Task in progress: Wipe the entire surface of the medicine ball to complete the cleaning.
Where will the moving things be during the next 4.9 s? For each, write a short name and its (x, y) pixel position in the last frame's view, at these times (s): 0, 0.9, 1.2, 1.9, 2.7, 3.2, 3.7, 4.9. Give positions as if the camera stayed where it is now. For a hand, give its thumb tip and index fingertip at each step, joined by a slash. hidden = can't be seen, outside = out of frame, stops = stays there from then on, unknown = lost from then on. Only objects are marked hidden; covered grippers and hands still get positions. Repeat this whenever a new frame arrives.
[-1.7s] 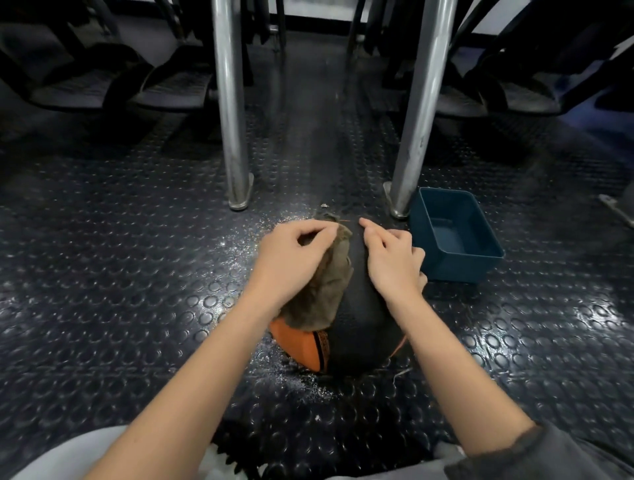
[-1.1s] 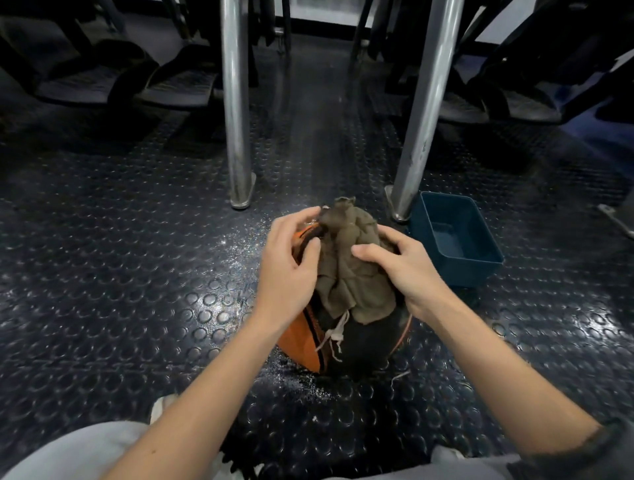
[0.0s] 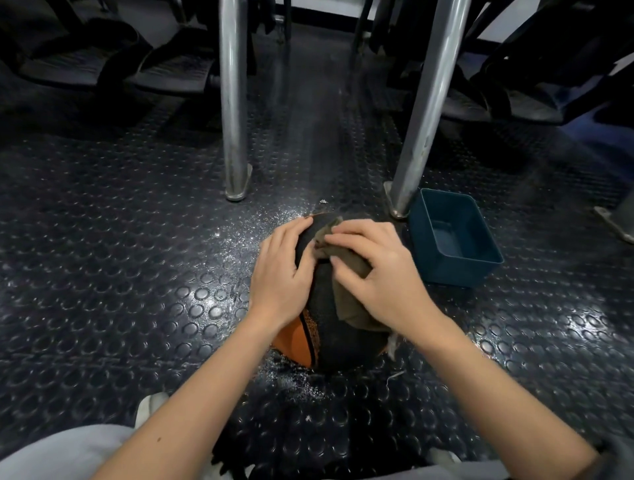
black and orange medicine ball: (335, 292) (339, 298) (342, 301) (340, 301) (346, 301) (343, 303) (342, 297) (319, 274)
olive-brown cleaning rag: (349, 275) (366, 281) (403, 277) (382, 241) (403, 262) (396, 257) (403, 270) (343, 276)
left hand: (314, 240)/(312, 217) (329, 253)/(323, 227) (332, 258)/(326, 229) (349, 268)/(331, 231) (377, 328)/(330, 230) (373, 328)/(327, 232) (356, 307)/(319, 225) (308, 241)/(279, 207)
right hand: (332, 253)/(326, 237) (353, 263)/(348, 259) (388, 240)/(381, 238) (363, 220)/(357, 217) (382, 210)/(377, 213) (366, 211)/(361, 211) (379, 209)/(376, 210) (341, 254)/(339, 248)

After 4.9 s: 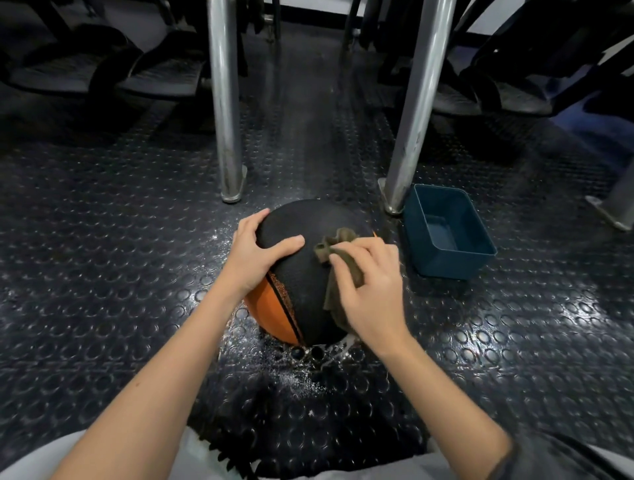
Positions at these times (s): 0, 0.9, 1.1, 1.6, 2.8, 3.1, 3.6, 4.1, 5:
olive-brown cleaning rag: (339, 273) (326, 300) (320, 259) (321, 265) (340, 310) (383, 266) (379, 275) (376, 292) (357, 314)
left hand: (303, 240)/(274, 208) (311, 222)/(273, 201) (313, 224)/(272, 201) (311, 219)/(269, 201) (329, 212)/(319, 193) (334, 227)/(323, 209) (333, 227)/(324, 209) (341, 224)/(331, 206) (342, 217)/(334, 201)
right hand: (336, 252)/(334, 246) (323, 290)/(323, 281) (319, 241)/(319, 236) (318, 236)/(317, 230) (354, 302)/(348, 284) (392, 245)/(386, 230) (390, 251)/(376, 236) (388, 263)/(378, 250) (371, 293)/(360, 280)

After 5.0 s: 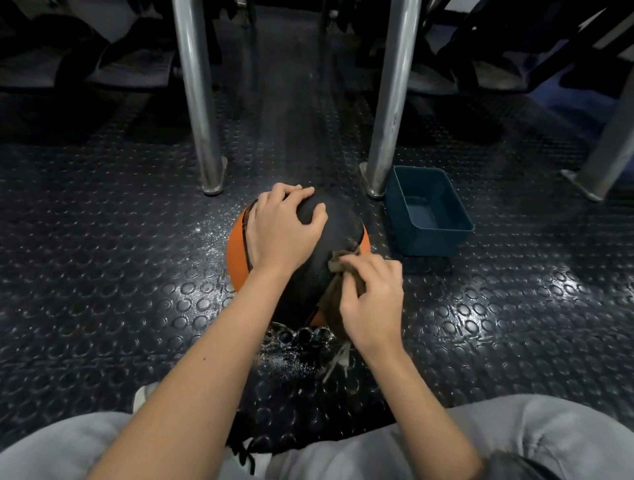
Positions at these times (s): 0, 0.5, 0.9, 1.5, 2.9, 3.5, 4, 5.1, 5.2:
black and orange medicine ball: (299, 257) (299, 260) (304, 255) (311, 249) (305, 249) (304, 252) (301, 254) stops
olive-brown cleaning rag: (338, 292) (364, 259) (370, 254) (352, 261) (349, 252) (357, 247) (366, 251) (359, 251) (359, 250)
left hand: (319, 199)/(310, 184) (336, 264)/(329, 191) (310, 294)/(325, 189) (323, 283)/(341, 187) (325, 279)/(333, 187) (323, 293)/(338, 197) (318, 298)/(333, 200) (337, 282)/(326, 198) (342, 255)/(320, 182)
right hand: (350, 271)/(339, 259) (371, 232)/(363, 219) (360, 236)/(366, 204) (358, 259)/(350, 246) (359, 231)/(348, 223) (365, 224)/(357, 216) (373, 221)/(365, 214) (365, 226)/(357, 218) (366, 225)/(358, 216)

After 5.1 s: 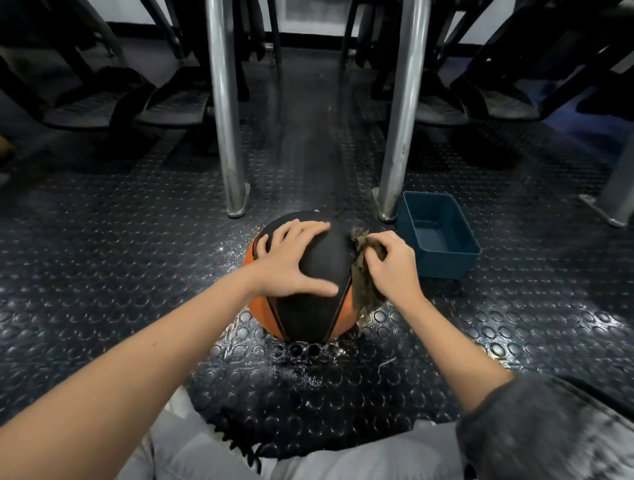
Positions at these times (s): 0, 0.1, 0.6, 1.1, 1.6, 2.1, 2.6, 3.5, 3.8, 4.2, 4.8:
black and orange medicine ball: (309, 276) (309, 275) (311, 275) (309, 280) (308, 280) (305, 281) (307, 280) (304, 282) (305, 283) (309, 282) (307, 290)
olive-brown cleaning rag: (364, 270) (364, 270) (350, 274) (347, 281) (346, 284) (350, 287) (360, 284) (353, 288) (366, 279) (359, 293) (358, 294)
left hand: (340, 297)/(333, 222) (345, 273)/(328, 207) (339, 294)/(340, 213) (333, 304)/(339, 219) (332, 307)/(336, 222) (330, 309)/(335, 222) (345, 306)/(336, 220) (335, 310)/(330, 223) (346, 280)/(333, 229) (328, 223)/(314, 209) (326, 231)/(309, 215)
right hand: (369, 248)/(362, 240) (370, 246)/(364, 238) (357, 261)/(344, 252) (353, 268)/(341, 261) (354, 278)/(344, 269) (354, 275)/(346, 266) (366, 264)/(357, 257) (359, 271)/(351, 261) (367, 256)/(362, 241) (358, 261)/(354, 259) (358, 251)/(357, 249)

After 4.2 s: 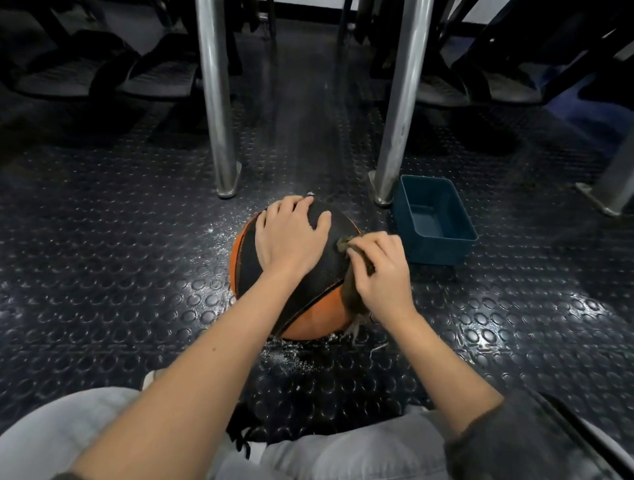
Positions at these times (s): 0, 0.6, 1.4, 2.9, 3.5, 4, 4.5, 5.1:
olive-brown cleaning rag: (354, 279) (353, 280) (357, 263) (361, 247) (337, 271) (343, 282) (350, 271) (363, 244)
left hand: (323, 205)/(308, 191) (320, 214)/(303, 196) (322, 223)/(304, 202) (326, 223)/(310, 201) (329, 210)/(313, 193) (343, 206)/(327, 193) (339, 208)/(322, 194) (331, 208)/(315, 194)
right hand: (353, 246)/(349, 244) (353, 235)/(352, 234) (353, 222)/(354, 219) (358, 222)/(357, 224) (351, 241)/(353, 233) (356, 262)/(354, 252) (364, 242)/(364, 240) (363, 216)/(366, 216)

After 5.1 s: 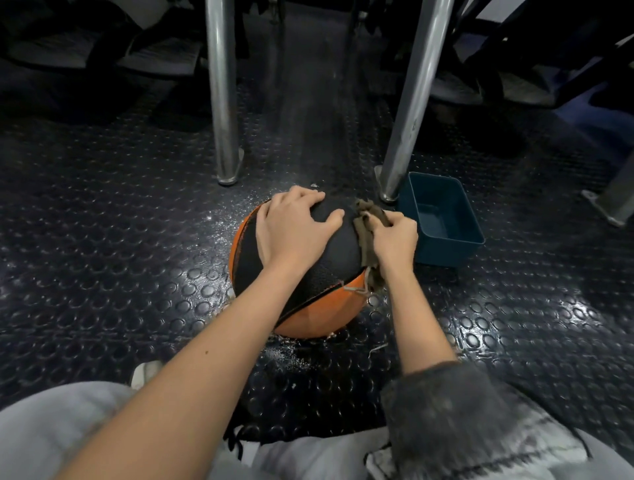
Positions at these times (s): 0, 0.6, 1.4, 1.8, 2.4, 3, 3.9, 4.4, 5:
black and orange medicine ball: (302, 265) (306, 266) (299, 271) (300, 272) (310, 276) (307, 261) (320, 268) (319, 275) (320, 281)
olive-brown cleaning rag: (369, 241) (375, 247) (368, 259) (361, 265) (310, 228) (293, 223) (291, 237) (289, 261) (275, 249)
left hand: (340, 202)/(323, 186) (348, 209)/(333, 189) (334, 211)/(320, 195) (333, 235)/(322, 199) (309, 208)/(285, 169) (246, 217)/(278, 193) (278, 246)/(291, 216) (262, 265)/(291, 235) (293, 215)/(293, 216)
right hand: (372, 212)/(373, 212) (385, 218)/(384, 215) (374, 230)/(371, 233) (369, 226)/(366, 236) (339, 167)/(330, 174) (331, 192)/(332, 187) (301, 190)/(319, 186) (316, 197)/(314, 191) (320, 208)/(321, 198)

